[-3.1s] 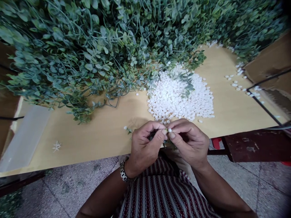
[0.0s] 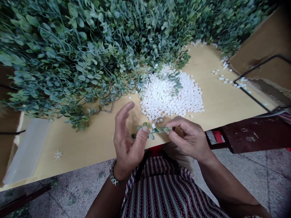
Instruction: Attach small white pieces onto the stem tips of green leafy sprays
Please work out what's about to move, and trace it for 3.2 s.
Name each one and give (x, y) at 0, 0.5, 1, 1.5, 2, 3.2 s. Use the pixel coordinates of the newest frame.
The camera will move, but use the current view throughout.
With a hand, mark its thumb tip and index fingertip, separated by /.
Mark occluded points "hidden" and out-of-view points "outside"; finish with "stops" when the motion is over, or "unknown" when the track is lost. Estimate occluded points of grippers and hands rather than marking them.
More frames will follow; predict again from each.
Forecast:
green leafy spray: (151, 130) (155, 137) (143, 128) (142, 131) (144, 130) (146, 132)
left hand: (149, 128)/(138, 108) (154, 135)/(157, 139) (150, 128)/(152, 126) (150, 130)/(149, 130) (153, 128)/(152, 129) (154, 131)/(157, 134)
right hand: (167, 131)/(165, 131) (167, 137)/(162, 133) (166, 118)/(162, 120) (167, 120)/(165, 123) (161, 127)/(162, 126) (159, 129)/(160, 130)

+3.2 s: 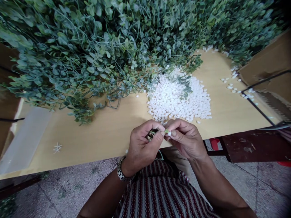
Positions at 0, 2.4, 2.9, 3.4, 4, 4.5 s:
green leafy spray: hidden hidden hidden (97, 111) (116, 131) hidden
left hand: (164, 133)/(167, 136) (113, 115)/(114, 118) unknown
right hand: (170, 132)/(170, 132) (168, 125)/(165, 128) (179, 117)/(172, 121) (177, 121)/(172, 123) (174, 129)/(170, 127) (175, 128)/(173, 126)

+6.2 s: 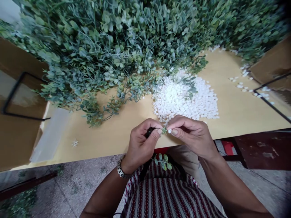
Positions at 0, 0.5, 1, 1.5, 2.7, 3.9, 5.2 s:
green leafy spray: (162, 148) (165, 150) (171, 140) (166, 154) (167, 157) (173, 149) (170, 150)
small white bud: (170, 131) (174, 137) (174, 138) (176, 138) (175, 139) (177, 137) (173, 139)
left hand: (162, 129)/(163, 131) (168, 136)/(169, 140) (169, 139)/(173, 143) (167, 137)/(170, 141) (171, 139)/(173, 143) (172, 138)/(175, 141) (169, 137)/(173, 144)
right hand: (170, 132)/(168, 132) (174, 138)/(172, 138) (174, 138)/(174, 139) (176, 138)/(174, 139) (175, 140)/(174, 141) (176, 137)/(176, 138) (173, 139)/(174, 139)

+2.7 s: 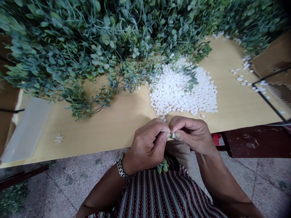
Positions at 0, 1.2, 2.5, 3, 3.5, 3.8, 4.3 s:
green leafy spray: (165, 154) (171, 146) (167, 147) (168, 136) (169, 134) (171, 135) (172, 134)

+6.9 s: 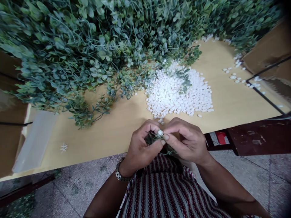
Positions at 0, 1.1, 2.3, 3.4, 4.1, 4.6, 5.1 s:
green leafy spray: (159, 142) (157, 144) (158, 145) (154, 138) (141, 125) stops
small white bud: (160, 133) (152, 132) (157, 140) (142, 125) hidden hidden hidden
small white bud: hidden (166, 132) (164, 139) (147, 125) hidden hidden hidden
left hand: (167, 141)/(161, 139) (155, 133)/(156, 136) (159, 139)/(161, 141) (147, 126)/(144, 127) (155, 140)/(160, 126) (147, 131)/(149, 130) (153, 132)/(155, 128)
right hand: (165, 138)/(164, 139) (166, 130)/(168, 134) (164, 137)/(164, 139) (167, 147)/(162, 137) (158, 142)/(150, 136) (164, 123)/(159, 122) (166, 124)/(159, 122)

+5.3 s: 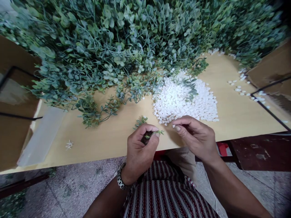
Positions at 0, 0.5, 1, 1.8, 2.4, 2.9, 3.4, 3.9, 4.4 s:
small white bud: (174, 127) (170, 134) (173, 138) (171, 139) (171, 139) (171, 140) (168, 139) stops
left hand: (156, 133)/(159, 134) (162, 137)/(164, 134) (165, 140)/(170, 137) (163, 140)/(169, 140) (162, 140)/(168, 141) (164, 140)/(168, 143) (163, 139)/(166, 142) (162, 137)/(165, 143) (165, 141)/(166, 143)
right hand: (176, 129)/(172, 125) (170, 134)/(170, 134) (173, 137)/(173, 137) (172, 138)/(172, 138) (172, 138)/(172, 138) (172, 139)/(172, 139) (170, 138)/(170, 139) (167, 137)/(167, 138) (176, 137)/(173, 136)

